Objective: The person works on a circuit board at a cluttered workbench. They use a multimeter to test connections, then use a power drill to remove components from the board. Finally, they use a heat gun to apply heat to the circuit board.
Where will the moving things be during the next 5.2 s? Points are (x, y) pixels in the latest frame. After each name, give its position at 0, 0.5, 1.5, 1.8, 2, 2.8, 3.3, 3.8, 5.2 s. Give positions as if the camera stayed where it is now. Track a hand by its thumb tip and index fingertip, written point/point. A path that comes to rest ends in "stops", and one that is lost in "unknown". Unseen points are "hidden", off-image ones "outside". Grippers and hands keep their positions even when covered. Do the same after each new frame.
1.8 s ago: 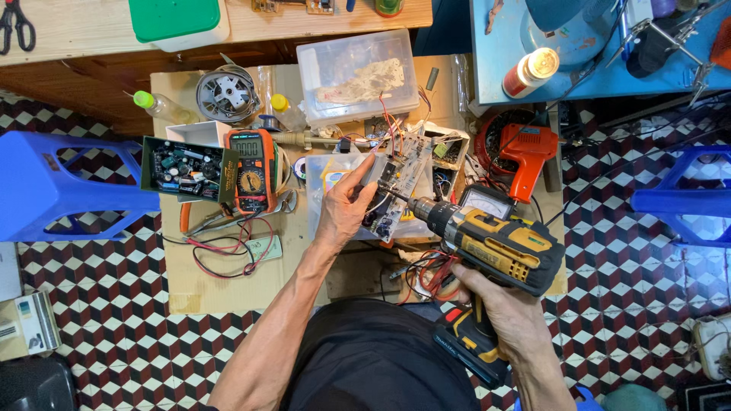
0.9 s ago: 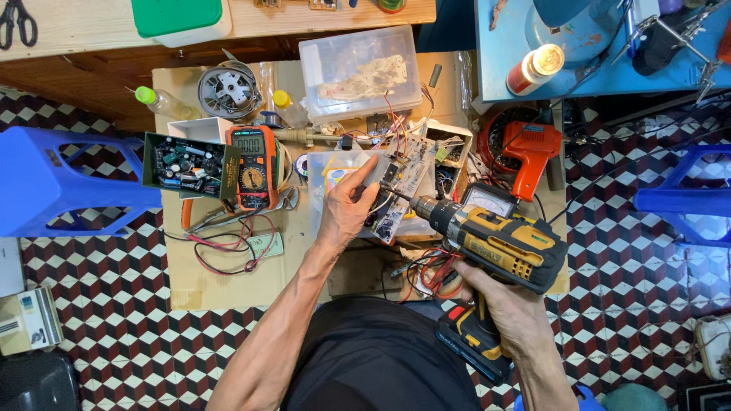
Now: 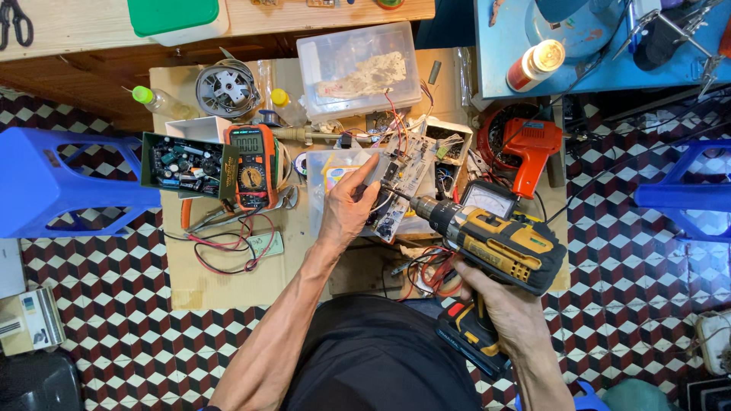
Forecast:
yellow and black cordless drill: (493, 249) (492, 249) (493, 249) (492, 248) (490, 249) (489, 245) (478, 259) (582, 313) (302, 228)
green circuit board: (401, 186) (401, 186) (400, 186) (400, 186) (400, 187) (400, 184) (394, 176) (405, 179) (419, 182)
left hand: (379, 186)/(374, 156) (377, 186)/(374, 155) (377, 185)/(372, 156) (376, 187)/(372, 157) (377, 186)/(372, 157) (376, 184)/(372, 155) (376, 177)/(370, 147) (389, 186)/(378, 150) (378, 193)/(382, 171)
right hand: (459, 268)/(460, 260) (460, 271)/(459, 261) (463, 270)/(464, 260) (462, 269)/(464, 257) (464, 272)/(466, 252) (468, 278)/(458, 259) (466, 285)/(475, 268) (574, 301)/(572, 294) (311, 274)/(309, 263)

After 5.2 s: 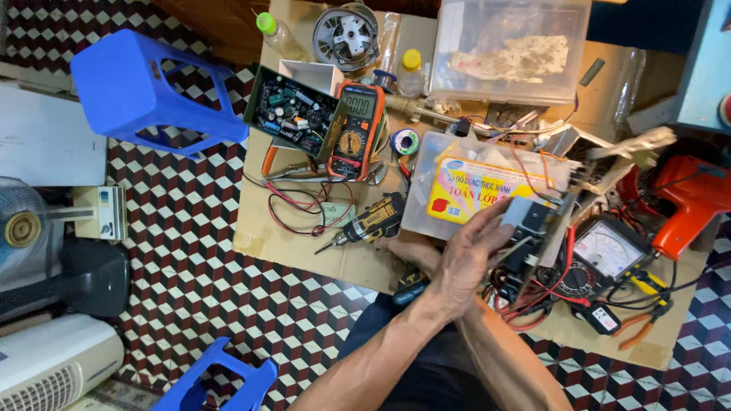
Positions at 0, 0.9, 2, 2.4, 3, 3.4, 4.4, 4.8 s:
yellow and black cordless drill: (377, 226) (368, 239) stops
green circuit board: (553, 228) (524, 234) (487, 217) (476, 213) (468, 224) (473, 219) stops
orange soldering heat gun: (697, 194) (697, 194) (703, 201) (684, 209) (721, 298) (624, 215) (633, 213) (640, 219)
left hand: (506, 230)/(510, 203) (498, 230)/(524, 231) (485, 232)/(479, 216) (477, 232)/(469, 223) (479, 248)/(478, 257) (437, 279)/(439, 277) stops
right hand: (374, 276)/(375, 263) (533, 279)/(534, 257) (655, 227)/(710, 225) (661, 236)/(674, 230) (648, 295)/(638, 298) (579, 227)/(588, 229) (582, 226)/(586, 233) (586, 227)/(586, 231)

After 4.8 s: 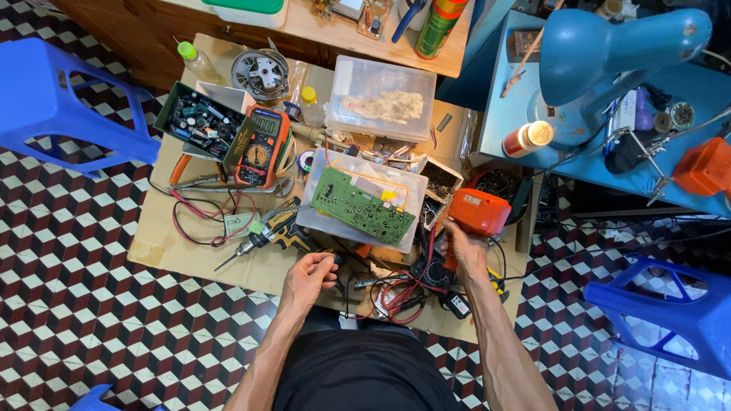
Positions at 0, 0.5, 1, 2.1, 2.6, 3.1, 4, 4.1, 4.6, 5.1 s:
green circuit board: (361, 207) (361, 207) (369, 211) (360, 207) (361, 199) (362, 196) (379, 190) stops
orange soldering heat gun: (477, 213) (477, 213) (474, 214) (473, 222) (471, 223) (467, 222) (499, 262) (495, 269) (453, 272) (461, 265)
left hand: (329, 258)/(332, 257) (331, 246)/(331, 242) (357, 236)/(364, 176) (344, 224)/(340, 220) (348, 206)/(350, 203) (353, 200)/(355, 201) (370, 196)/(376, 194) stops
right hand: (445, 220)/(447, 225) (444, 221)/(445, 223) (442, 221)/(442, 226) (439, 228)/(439, 236) (437, 228)/(436, 236) (434, 229)/(434, 234) (455, 258)/(455, 252) (449, 264)/(450, 256) (407, 276)/(410, 264) (414, 267)/(417, 263)

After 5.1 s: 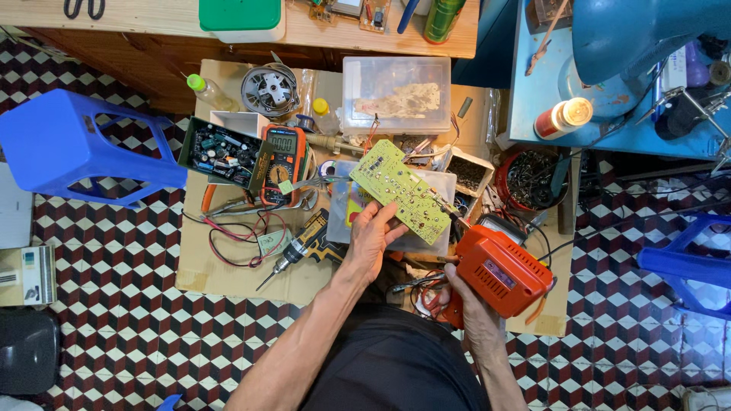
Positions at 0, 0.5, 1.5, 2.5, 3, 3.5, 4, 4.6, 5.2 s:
orange soldering heat gun: (500, 271) (483, 262) (481, 260) (479, 257) (477, 255) stops
right hand: (450, 273)/(453, 265) (438, 268)/(439, 259) (438, 267)/(439, 256) (435, 263)/(435, 257) stops

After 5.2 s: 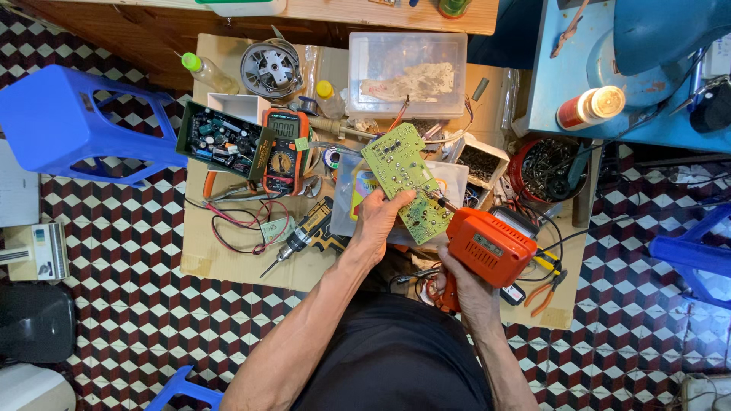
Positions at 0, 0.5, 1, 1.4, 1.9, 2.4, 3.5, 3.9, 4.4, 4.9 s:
orange soldering heat gun: (489, 248) (488, 249) (489, 249) (490, 250) (489, 250) (490, 250) (536, 224) (520, 205) (518, 205) (537, 220)
left hand: (410, 194)/(409, 189) (411, 194)/(407, 185) (411, 195)/(408, 185) (411, 195)/(409, 187) (412, 196)/(408, 186) (412, 195)/(409, 185) (394, 199)/(397, 193) (394, 200)/(397, 195) (395, 202)/(381, 212) (405, 207)/(396, 213)
right hand: (443, 254)/(446, 249) (443, 254)/(444, 252) (444, 254)/(444, 252) (445, 255)/(445, 252) (444, 256)/(444, 252) (444, 256)/(446, 250) (498, 229)/(494, 237) (484, 213)/(484, 223) (483, 214)/(481, 222) (502, 223)/(497, 224)

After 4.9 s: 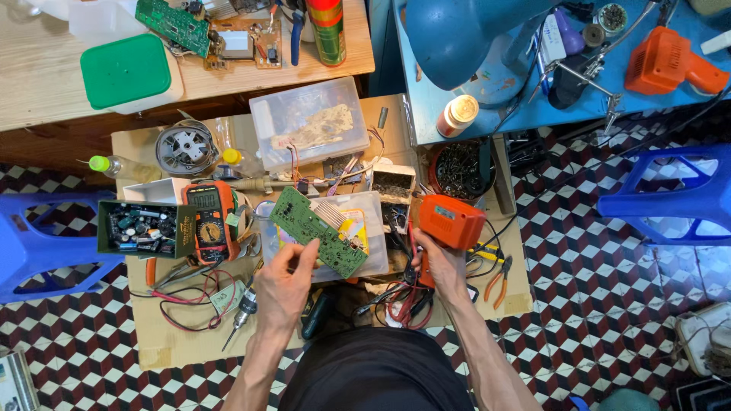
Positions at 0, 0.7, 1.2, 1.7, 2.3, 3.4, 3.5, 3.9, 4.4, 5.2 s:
orange soldering heat gun: (449, 223) (518, 247) (516, 238) (511, 249) (447, 273) (424, 271) (420, 273) (418, 268) (412, 268) (408, 268)
left hand: (315, 249)/(313, 256) (417, 180)/(417, 182) (416, 185)/(418, 184) (418, 189)/(421, 182) (309, 262)/(311, 250) (329, 250)/(331, 244) (330, 249)/(333, 243) (331, 243)/(337, 237) stops
right hand: (419, 234)/(419, 235) (480, 247)/(480, 246) (478, 242)/(479, 239) (470, 253)/(472, 248) (406, 292)/(406, 284) (388, 294)/(397, 290) (383, 294)/(392, 288) (386, 291)/(394, 277) (383, 291)/(392, 267) (380, 291)/(393, 249)

